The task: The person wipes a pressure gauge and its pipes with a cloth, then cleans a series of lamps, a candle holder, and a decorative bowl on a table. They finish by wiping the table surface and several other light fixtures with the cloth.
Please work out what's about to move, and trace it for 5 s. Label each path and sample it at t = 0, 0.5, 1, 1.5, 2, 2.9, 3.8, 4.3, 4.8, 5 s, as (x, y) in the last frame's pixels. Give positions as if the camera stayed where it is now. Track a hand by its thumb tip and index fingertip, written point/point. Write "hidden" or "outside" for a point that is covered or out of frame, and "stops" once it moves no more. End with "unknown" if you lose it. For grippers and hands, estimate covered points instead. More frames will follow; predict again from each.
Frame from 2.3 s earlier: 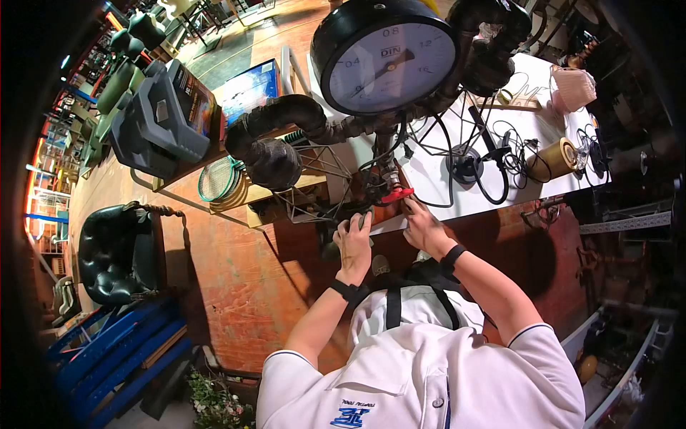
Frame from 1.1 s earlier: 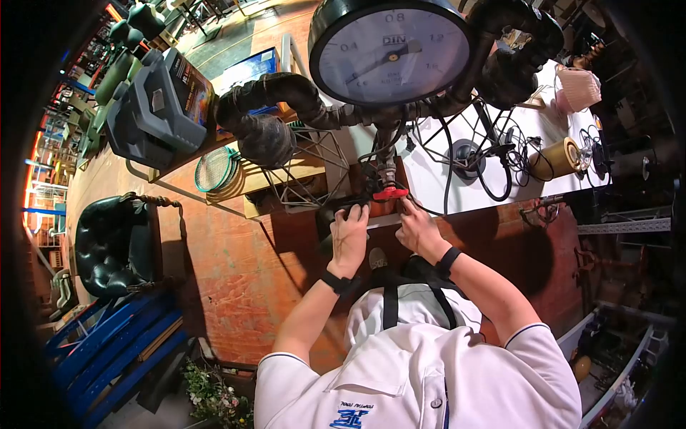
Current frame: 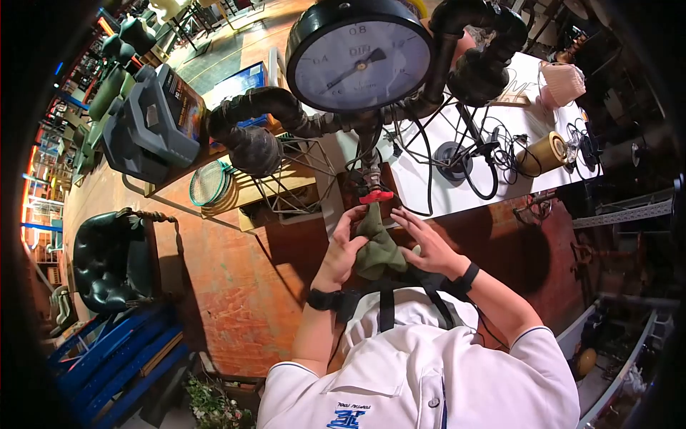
olive green cloth: (376, 243) (378, 238) (385, 239) (374, 238) (364, 233) (370, 246) (391, 227) (376, 230) (380, 225) (374, 224)
left hand: (368, 239)/(368, 208) (395, 246)/(383, 216) (389, 274)/(379, 216) (368, 261)/(371, 223) (363, 250)/(364, 224) (356, 264)/(351, 240) (354, 193)/(351, 191) (354, 192)/(348, 172) stops
right hand: (404, 251)/(394, 214) (376, 272)/(376, 215) (385, 246)/(390, 203) (374, 252)/(378, 207) (368, 252)/(377, 207) (375, 257)/(376, 220) (406, 227)/(392, 215) (384, 232)/(372, 216) (395, 236)/(379, 214) (387, 228)/(370, 208)

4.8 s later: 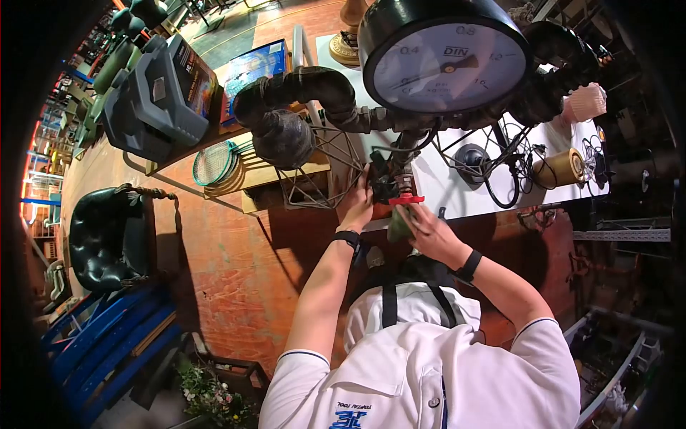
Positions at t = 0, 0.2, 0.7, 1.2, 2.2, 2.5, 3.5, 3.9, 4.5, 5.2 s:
olive green cloth: (399, 224) (391, 221) (391, 226) (389, 225) (426, 219) (430, 213) hidden hidden (419, 223) (414, 219)
right hand: (413, 236)/(399, 212) (403, 226)/(389, 204) (408, 234)/(387, 210) (404, 236)/(386, 213) (425, 201)/(413, 173) (421, 195)/(403, 176) (418, 168)/(411, 155) (425, 179)/(412, 163) (427, 229)/(416, 215) (427, 227)/(414, 205)

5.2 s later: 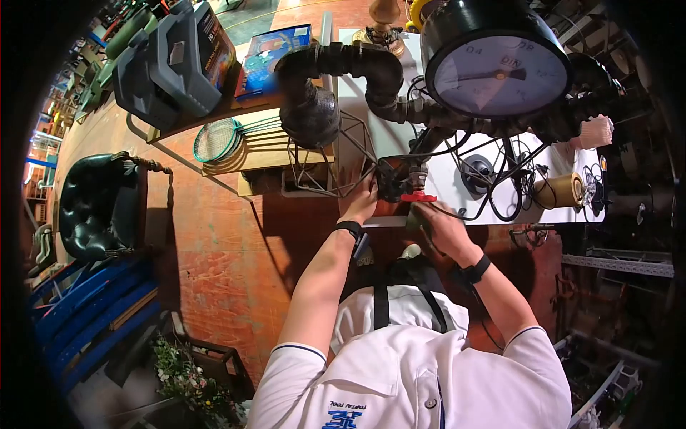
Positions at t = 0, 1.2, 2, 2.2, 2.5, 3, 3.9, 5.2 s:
olive green cloth: (416, 220) (384, 219) (347, 172) (378, 148) (395, 152) (373, 176) (400, 224) (517, 221)
left hand: (376, 184)/(372, 169) (359, 203)/(353, 184) (353, 155)/(341, 142) (382, 159)/(385, 139) (378, 185)/(383, 167) (374, 178)/(379, 162) (391, 219)/(393, 205) (465, 227)/(468, 219)
right hand: (428, 230)/(418, 206) (398, 230)/(391, 198) (401, 220)/(408, 197) (401, 228)/(405, 200) (402, 230)/(407, 201) (405, 232)/(408, 201) (397, 241)/(412, 199) (514, 230)/(528, 214)

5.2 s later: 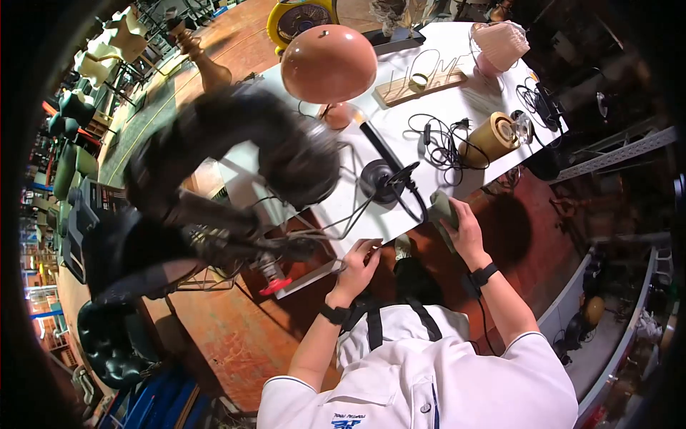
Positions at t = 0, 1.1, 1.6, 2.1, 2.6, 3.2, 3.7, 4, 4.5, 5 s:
olive green cloth: (442, 211) (413, 182) (393, 152) (386, 154) (400, 147) (409, 158) (412, 174) (416, 162) (413, 168) (400, 146)
left hand: (379, 253)/(379, 243) (422, 215)/(419, 211) stops
right hand: (444, 221)/(451, 198) (424, 190)/(407, 181) (402, 157)/(385, 149) (401, 163)/(383, 149) (413, 158)/(402, 141) (425, 168)/(410, 151) (428, 183)/(411, 171) (431, 171)/(417, 156) (427, 179)/(411, 163) (412, 154)/(397, 141)

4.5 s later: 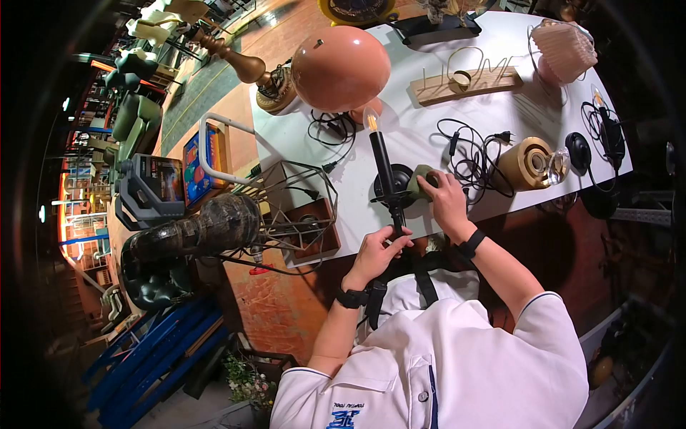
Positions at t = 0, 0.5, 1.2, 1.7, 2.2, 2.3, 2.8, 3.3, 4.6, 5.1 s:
olive green cloth: (421, 182) (414, 156) (442, 166) (426, 200) (367, 243) (364, 240) (365, 162) (403, 162) (369, 211) (380, 208)
left hand: (407, 239)/(408, 235) (407, 237)/(408, 233) (409, 240)/(409, 236) (389, 257)/(374, 228) (366, 258)/(355, 232) (365, 252)/(353, 227) (366, 180)/(371, 158) (402, 182)/(407, 174) (364, 231)/(375, 213) (379, 230)/(387, 212)
right hand: (436, 197)/(419, 178) (426, 167)/(411, 151) (449, 168)/(455, 139) (446, 208)/(449, 165) (395, 232)/(389, 197) (394, 220)/(395, 185) (395, 221)/(376, 190) (395, 220)/(377, 187) (399, 222)/(376, 195) (394, 222)/(374, 195)

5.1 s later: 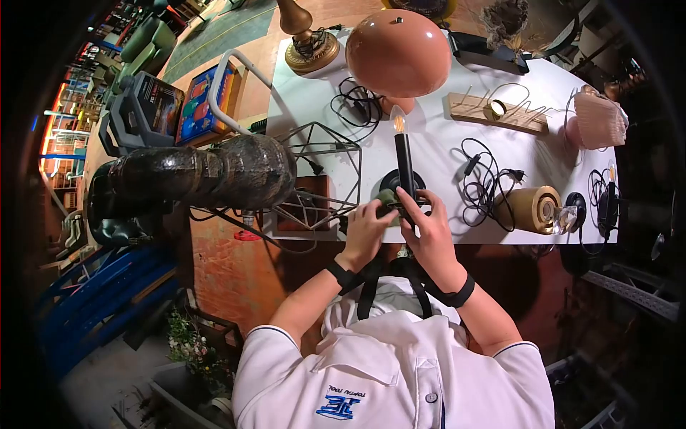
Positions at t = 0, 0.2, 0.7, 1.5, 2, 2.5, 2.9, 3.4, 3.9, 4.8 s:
olive green cloth: (386, 204) (388, 223) (390, 209) (391, 204) (383, 184) (375, 186) (369, 201) (378, 195) (349, 191) (351, 191)
left hand: (378, 225)/(392, 210) (382, 239)/(397, 230) (384, 229)/(392, 207) (381, 220)/(393, 207) (373, 200)/(384, 178) (371, 202)/(376, 181) (365, 220)/(373, 197) (369, 210)/(385, 191) (356, 207)/(349, 179) (382, 200)/(386, 192)
right hand: (406, 223)/(401, 191) (407, 224)/(400, 191) (406, 223)/(399, 192) (408, 223)/(398, 190) (409, 223)/(399, 190) (408, 221)/(400, 189) (408, 222)/(400, 190) (406, 226)/(396, 194) (405, 226)/(396, 194) (425, 198)/(423, 186)

